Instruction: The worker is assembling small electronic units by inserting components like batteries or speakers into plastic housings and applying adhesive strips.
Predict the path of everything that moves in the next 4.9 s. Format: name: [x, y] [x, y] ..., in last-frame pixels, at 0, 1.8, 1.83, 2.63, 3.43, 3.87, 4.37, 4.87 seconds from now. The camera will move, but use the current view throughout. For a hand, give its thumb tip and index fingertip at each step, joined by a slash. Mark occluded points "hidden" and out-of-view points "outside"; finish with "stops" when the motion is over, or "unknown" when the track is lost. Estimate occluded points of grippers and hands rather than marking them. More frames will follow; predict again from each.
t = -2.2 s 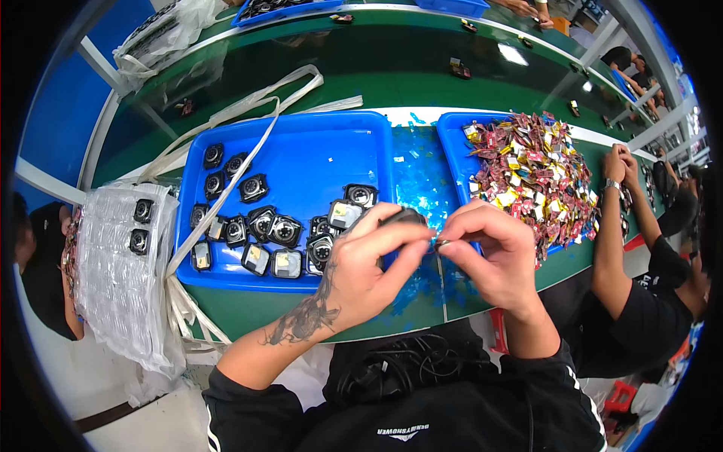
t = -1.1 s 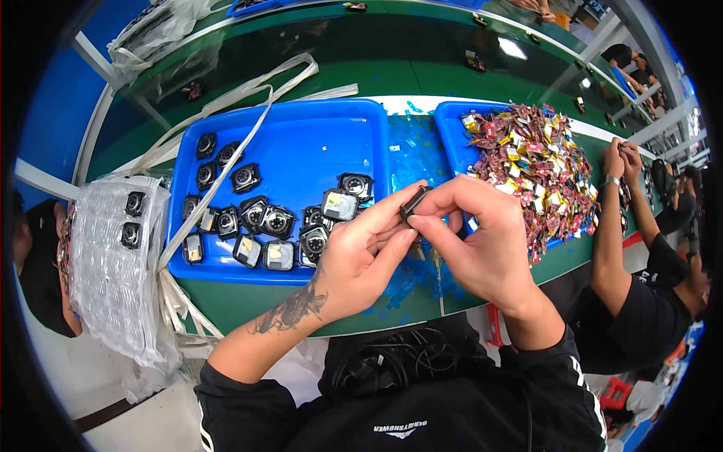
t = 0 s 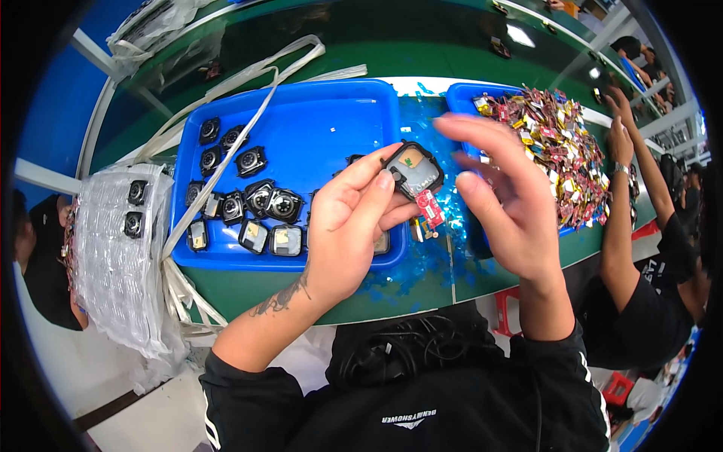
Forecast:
black square watch housing: [413, 171] [417, 52] [422, 53] [466, 58] stops
red circuit board with battery: [428, 210] [405, 54] [409, 56] [437, 57] stops
red circuit board with battery: hidden hidden hidden hidden hidden hidden [584, 158] [489, 192]
left hand: [385, 172]/[405, 144] [288, 144]/[281, 116] [284, 151]/[276, 124] [192, 157]/[184, 130] [222, 189]/[212, 165] [288, 188]/[272, 158] [435, 192]/[437, 149] [474, 199]/[471, 189]
right hand: [464, 185]/[450, 128] [414, 53]/[421, 48] [413, 57]/[420, 54] [268, 140]/[261, 123] [514, 150]/[512, 139] [558, 142]/[561, 134] [580, 146]/[580, 141] [496, 177]/[501, 172]

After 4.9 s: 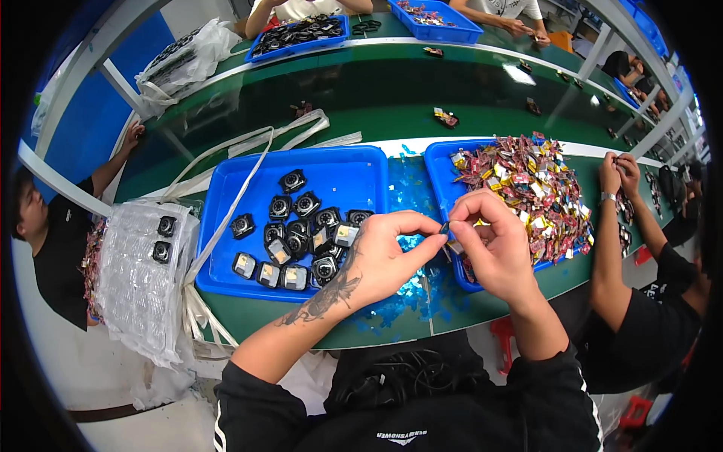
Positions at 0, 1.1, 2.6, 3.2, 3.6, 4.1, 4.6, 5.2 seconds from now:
black square watch housing: hidden hidden hidden [302, 211] [383, 257] [402, 215] [411, 226] [412, 233]
red circuit board with battery: [451, 236] [420, 239] hidden [484, 255] [405, 283] [410, 251] [411, 246] [410, 261]
left hand: [438, 243]/[438, 235] [407, 220]/[419, 220] [426, 236]/[430, 234] [312, 235]/[312, 206] [379, 257]/[393, 240] [400, 237]/[404, 206] [402, 250]/[408, 210] [401, 256]/[410, 220]
right hand: [455, 223]/[459, 218] [431, 263]/[419, 220] [533, 207]/[534, 191] [493, 251]/[498, 242] [414, 287]/[414, 275] [425, 254]/[427, 243] [419, 245]/[422, 234] [419, 244]/[432, 244]

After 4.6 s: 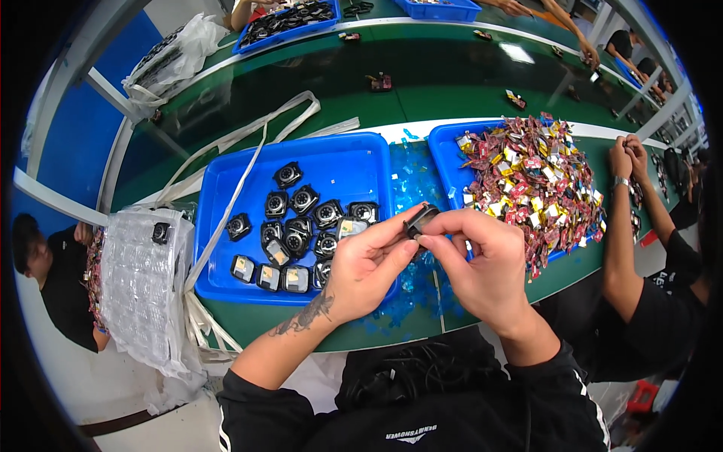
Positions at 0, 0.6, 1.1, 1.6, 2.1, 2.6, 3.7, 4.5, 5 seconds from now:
black square watch housing: [420, 220] [425, 228] [411, 204] [409, 235] [421, 254] [423, 258] [420, 244] [407, 239] [410, 109]
red circuit board with battery: [421, 243] [424, 258] [409, 244] [429, 248] [444, 271] [437, 257] [429, 236] [408, 237] [401, 104]
left hand: [411, 246]/[416, 202] [410, 252]/[419, 212] [385, 217]/[386, 177] [409, 256]/[419, 234] [415, 265]/[421, 254] [424, 273]/[431, 260] [428, 263]/[428, 201] [423, 254]/[424, 218] [325, 230]/[330, 201]
right hand: [430, 241]/[433, 229] [430, 240]/[445, 241] [407, 271]/[421, 230] [436, 286]/[441, 263] [451, 253]/[448, 247] [445, 265]/[456, 240] [450, 246]/[469, 239] [435, 248]/[441, 221] [406, 113]/[412, 94]

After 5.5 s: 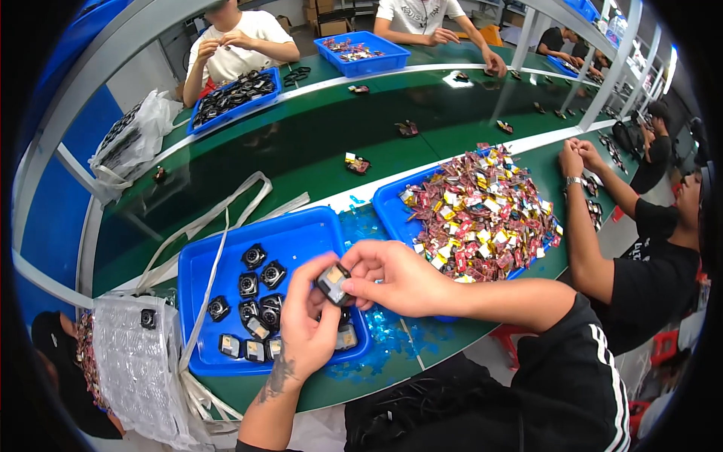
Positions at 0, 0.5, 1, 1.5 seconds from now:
black square watch housing: [336, 284] [345, 290] [331, 278] [367, 299]
red circuit board with battery: hidden [470, 211] [479, 214] [396, 303]
left hand: [336, 298]/[330, 265] [340, 284]/[337, 271] [346, 294]/[351, 279] [395, 319]/[393, 307]
right hand: [344, 288]/[341, 275] [473, 215]/[478, 206] [479, 200]/[484, 198] [391, 294]/[398, 284]

